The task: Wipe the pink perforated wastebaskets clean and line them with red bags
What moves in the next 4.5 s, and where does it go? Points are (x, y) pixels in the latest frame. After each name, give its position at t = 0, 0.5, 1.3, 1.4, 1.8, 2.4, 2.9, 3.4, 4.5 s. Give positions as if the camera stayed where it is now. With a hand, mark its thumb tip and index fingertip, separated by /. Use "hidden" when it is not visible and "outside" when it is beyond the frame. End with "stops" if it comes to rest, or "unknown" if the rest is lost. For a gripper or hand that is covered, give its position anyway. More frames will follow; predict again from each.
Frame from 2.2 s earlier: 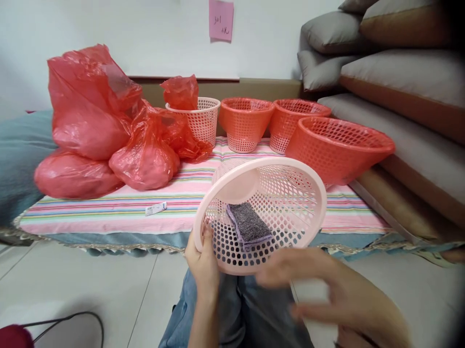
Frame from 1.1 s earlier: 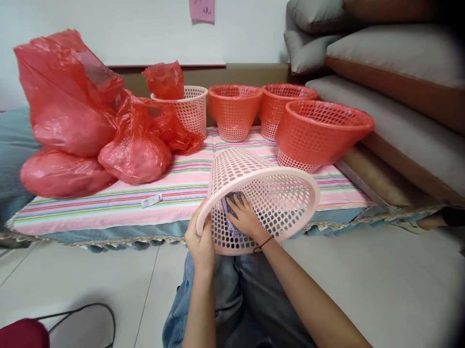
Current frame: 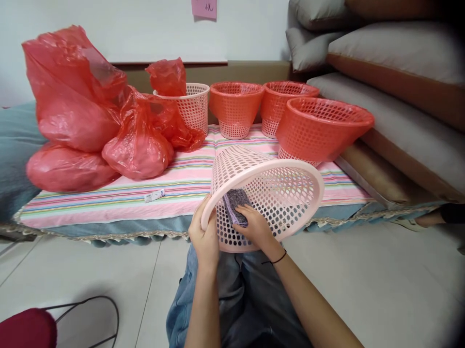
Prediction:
pink perforated wastebasket: (260, 198) (259, 196) (255, 193) (254, 192) (257, 193) (256, 192) (252, 194) (246, 197) (242, 187)
gray and purple cleaning cloth: (237, 208) (238, 210) (240, 204) (240, 204) (235, 208) (239, 210) (234, 206) (233, 205) (235, 187)
left hand: (215, 208)/(212, 198) (213, 207)/(209, 195) (210, 206)/(206, 197) (211, 205)/(206, 196) (213, 204)/(208, 195) (212, 205)/(208, 197) (207, 206)/(203, 199) (200, 206)/(196, 200) (207, 208)/(200, 204)
right hand: (235, 223)/(234, 208) (242, 213)/(237, 209) (256, 195)/(249, 181) (256, 195)/(245, 187) (234, 207)/(230, 204) (233, 194)/(229, 185) (223, 206)/(223, 190) (223, 209)/(225, 192) (230, 184)/(228, 170)

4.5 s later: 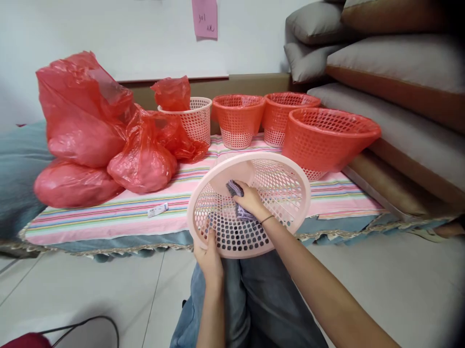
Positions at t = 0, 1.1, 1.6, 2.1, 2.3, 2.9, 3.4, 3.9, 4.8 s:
gray and purple cleaning cloth: (240, 200) (250, 254) (234, 208) (235, 210) (244, 237) (240, 204) (234, 204) (236, 230) (232, 206)
left hand: (212, 226)/(205, 221) (200, 231)/(198, 226) (204, 235)/(202, 227) (206, 235)/(203, 226) (207, 234)/(204, 228) (215, 230)/(210, 219) (199, 215)/(187, 206) (189, 219)/(183, 208) (194, 231)/(187, 224)
right hand: (235, 198)/(233, 183) (253, 256)/(234, 233) (228, 201)/(224, 191) (229, 216)/(227, 202) (239, 246)/(230, 226) (237, 195)/(233, 188) (225, 203)/(228, 190) (231, 236)/(226, 217) (225, 197)/(223, 189)

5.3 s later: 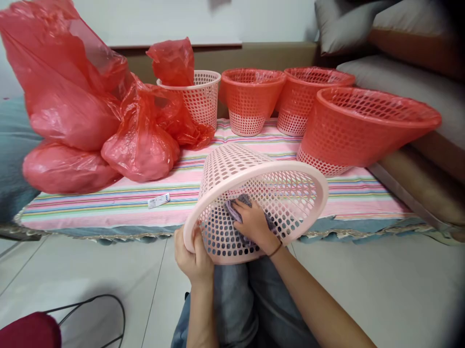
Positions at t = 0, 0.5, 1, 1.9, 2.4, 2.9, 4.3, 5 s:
pink perforated wastebasket: (254, 203) (258, 204) (264, 202) (268, 204) (260, 205) stops
gray and purple cleaning cloth: (242, 214) (258, 252) (243, 198) (274, 290) (240, 203) (239, 212) (239, 197) (259, 267)
left hand: (196, 228)/(196, 223) (206, 225)/(201, 212) (212, 225)/(205, 211) (213, 222)/(203, 207) (207, 222)/(200, 214) (198, 227)/(198, 221) (204, 212)/(195, 194) (202, 219)/(196, 209)
right hand: (236, 221)/(232, 203) (260, 256)/(244, 231) (232, 198)/(232, 184) (280, 288)/(252, 261) (232, 193)/(227, 185) (232, 218)/(229, 201) (230, 200)/(233, 184) (262, 279)/(246, 248)

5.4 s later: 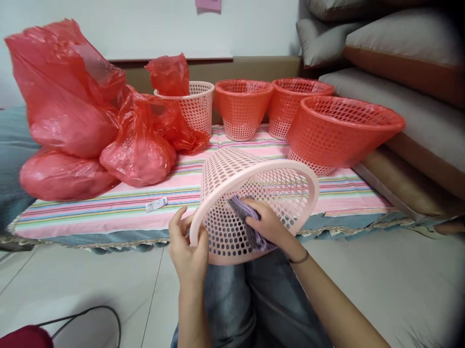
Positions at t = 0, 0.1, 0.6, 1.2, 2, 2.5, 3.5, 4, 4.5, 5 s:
gray and purple cleaning cloth: (249, 220) (244, 207) (234, 205) (236, 204) (247, 243) (250, 243) (248, 196) (229, 198) (251, 288) (246, 185)
left hand: (203, 225)/(188, 207) (201, 228)/(191, 211) (202, 228)/(198, 214) (204, 224)/(195, 213) (205, 227)/(197, 219) (205, 227)/(199, 219) (205, 217)/(202, 204) (203, 217)/(198, 206) (204, 217)/(200, 208) (206, 219)/(205, 220)
right hand: (248, 218)/(237, 199) (238, 202)/(231, 187) (226, 194)/(223, 189) (224, 204)/(222, 192) (244, 281)/(237, 239) (258, 263)/(243, 238) (244, 203)/(240, 190) (225, 209)/(220, 203) (263, 305)/(247, 284) (245, 195)/(241, 182)

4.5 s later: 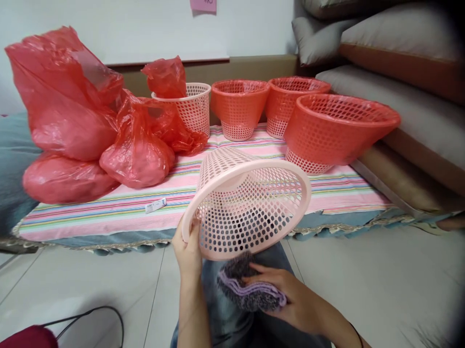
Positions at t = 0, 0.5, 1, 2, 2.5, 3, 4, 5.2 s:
gray and purple cleaning cloth: (247, 286) (243, 185) (227, 194) (229, 211) (251, 259) (233, 194) (249, 267) (237, 265)
left hand: (200, 217)/(197, 208) (202, 219)/(202, 220) (202, 210)/(198, 194) (193, 216)/(190, 205) (206, 218)/(201, 209) (207, 224)/(202, 213) (200, 217)/(195, 207) (202, 221)/(201, 211)
right hand: (258, 303)/(243, 282) (242, 194)/(237, 182) (227, 205)/(225, 199) (234, 227)/(221, 213) (258, 273)/(240, 246) (226, 206)/(228, 190) (253, 278)/(240, 256) (245, 283)/(232, 265)

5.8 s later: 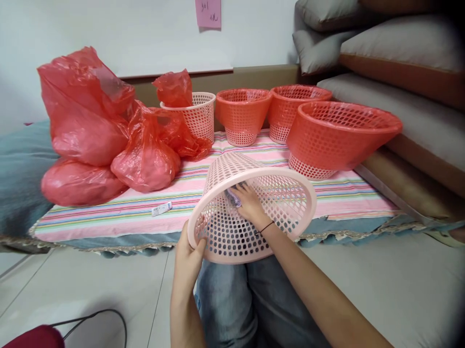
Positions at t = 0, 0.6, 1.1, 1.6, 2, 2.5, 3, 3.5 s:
gray and purple cleaning cloth: (234, 196) (238, 198) (235, 210) (235, 209) (235, 207) (235, 211) (241, 232) (249, 211)
left hand: (209, 234)/(202, 217) (208, 233)/(203, 216) (207, 234)/(203, 216) (205, 235)/(204, 215) (206, 234)/(204, 216) (207, 232)/(204, 215) (207, 232)/(202, 218) (220, 237)/(213, 224)
right hand: (232, 208)/(228, 193) (247, 207)/(240, 191) (231, 201)/(228, 192) (226, 208)/(227, 198) (227, 202)/(227, 208) (224, 210)/(225, 196) (235, 243)/(228, 218) (245, 209)/(238, 190)

